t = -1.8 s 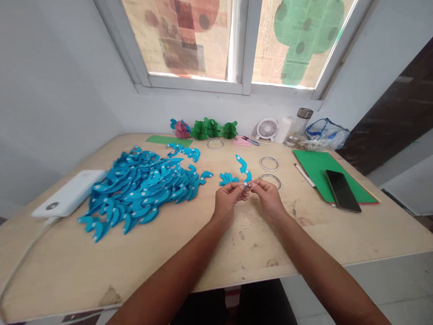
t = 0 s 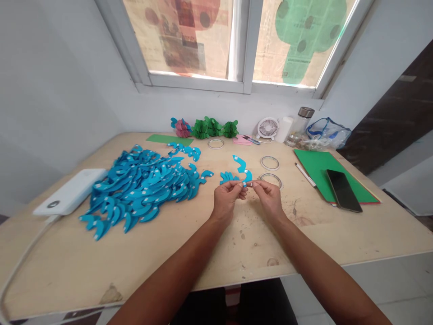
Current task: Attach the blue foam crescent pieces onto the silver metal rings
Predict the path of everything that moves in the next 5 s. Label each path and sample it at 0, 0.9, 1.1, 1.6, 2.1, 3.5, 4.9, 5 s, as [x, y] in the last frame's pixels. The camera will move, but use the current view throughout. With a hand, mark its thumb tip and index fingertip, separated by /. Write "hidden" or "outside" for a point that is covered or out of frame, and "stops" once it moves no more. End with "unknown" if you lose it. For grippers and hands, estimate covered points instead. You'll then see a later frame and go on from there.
blue foam crescent chain: [244, 169] [253, 173] [251, 174] [252, 174] [252, 179] [244, 195] [242, 200] [242, 201]
left hand: [244, 184]/[244, 186] [250, 186]/[250, 191] [253, 188]/[251, 193] [252, 189]/[250, 192] [254, 193]/[252, 191] [247, 188]/[244, 183] [250, 190]/[247, 197] [250, 190]/[248, 197]
right hand: [252, 184]/[246, 185] [254, 179]/[257, 191] [253, 180]/[256, 191] [251, 182]/[255, 192] [251, 183]/[257, 194] [251, 182]/[250, 189] stops

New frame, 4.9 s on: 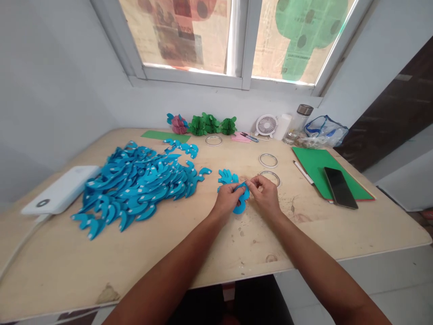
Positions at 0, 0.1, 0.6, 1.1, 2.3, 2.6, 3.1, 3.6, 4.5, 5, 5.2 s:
blue foam crescent chain: [241, 198] [241, 198] [239, 199] [238, 201] [235, 201] [234, 201] stops
left hand: [249, 187]/[246, 195] [249, 188]/[247, 195] [247, 187]/[246, 193] [248, 189]/[246, 196] [243, 192]/[243, 196] stops
right hand: [248, 183]/[250, 189] [248, 183]/[251, 189] [248, 183]/[251, 188] [247, 184]/[251, 190] [245, 187]/[250, 191] [245, 188]/[250, 192] [245, 189]/[249, 193] [245, 189]/[250, 192] [243, 191]/[248, 193] stops

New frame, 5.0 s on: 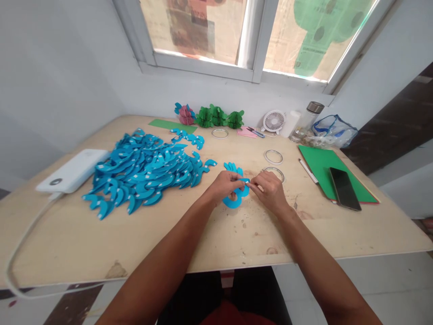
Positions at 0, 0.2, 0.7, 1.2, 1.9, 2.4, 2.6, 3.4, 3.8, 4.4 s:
blue foam crescent chain: [236, 195] [236, 195] [236, 194] [237, 190] [241, 188] [241, 184] [241, 184] [243, 186] [248, 195] [248, 196]
pink thread snips: hidden hidden hidden hidden hidden hidden hidden [268, 174] [288, 173] [284, 176]
left hand: [245, 186]/[244, 189] [246, 185]/[244, 189] [244, 184]/[243, 188] [246, 180]/[244, 185] [247, 180]/[247, 183] [247, 179]/[247, 181] [248, 178]/[248, 179] [250, 181]/[249, 179] [257, 190]/[258, 181] [249, 184]/[255, 176]
right hand: [247, 185]/[252, 189] [247, 185]/[252, 189] [248, 184]/[252, 188] [253, 180]/[252, 185] [255, 179]/[254, 180] [277, 164]/[264, 162] [273, 167]/[265, 170] [268, 176]/[269, 177] [289, 164]/[284, 166] [284, 179]/[283, 175]

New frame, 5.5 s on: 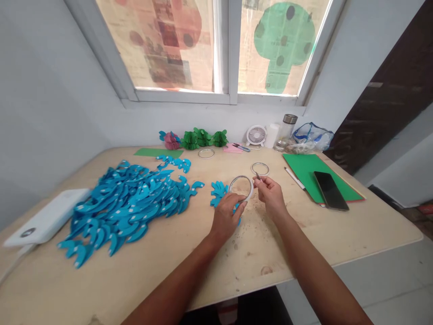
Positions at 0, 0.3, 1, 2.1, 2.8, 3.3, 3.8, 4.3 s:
thin silver ring: [241, 189] [242, 190] [230, 188] [229, 206] [231, 211] [230, 212] [229, 213] [233, 217]
pink thread snips: [260, 179] [261, 181] [261, 182] [249, 187] stops
left hand: [245, 203]/[247, 201] [247, 205]/[249, 203] [237, 198]/[240, 185] [233, 189]/[237, 194] [237, 192]/[240, 196] stops
right hand: [255, 181]/[254, 179] [254, 182]/[255, 181] [253, 185]/[253, 180] [249, 187]/[244, 186] stops

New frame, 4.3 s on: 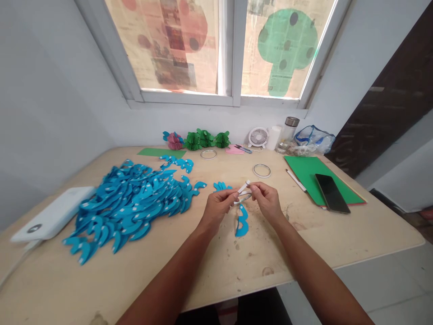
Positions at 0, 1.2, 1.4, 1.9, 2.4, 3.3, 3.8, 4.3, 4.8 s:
right hand: [252, 187]/[246, 189] [250, 190]/[247, 188] [249, 191]/[246, 189] [249, 191]/[246, 191] [249, 190]/[248, 188] [246, 193]/[243, 191] [246, 193]/[243, 192] [246, 193]/[244, 190] [243, 195]/[242, 191]

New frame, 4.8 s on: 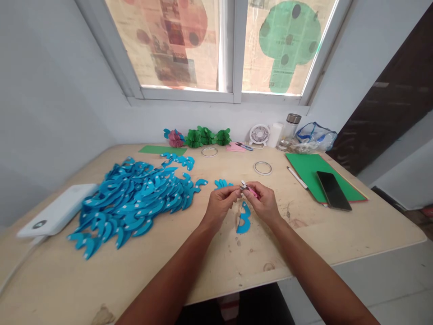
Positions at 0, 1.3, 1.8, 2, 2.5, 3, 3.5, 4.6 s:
left hand: [241, 192]/[243, 193] [242, 191]/[243, 191] [242, 192]/[243, 191] [242, 192]/[245, 193] [243, 192]/[246, 194] [241, 191]/[243, 186] [242, 191]/[243, 186] [241, 190]/[237, 184]
right hand: [244, 192]/[243, 188] [244, 192]/[242, 188] [243, 193]/[243, 189] [243, 194]/[242, 188] [244, 192]/[243, 186] [244, 192]/[246, 182] stops

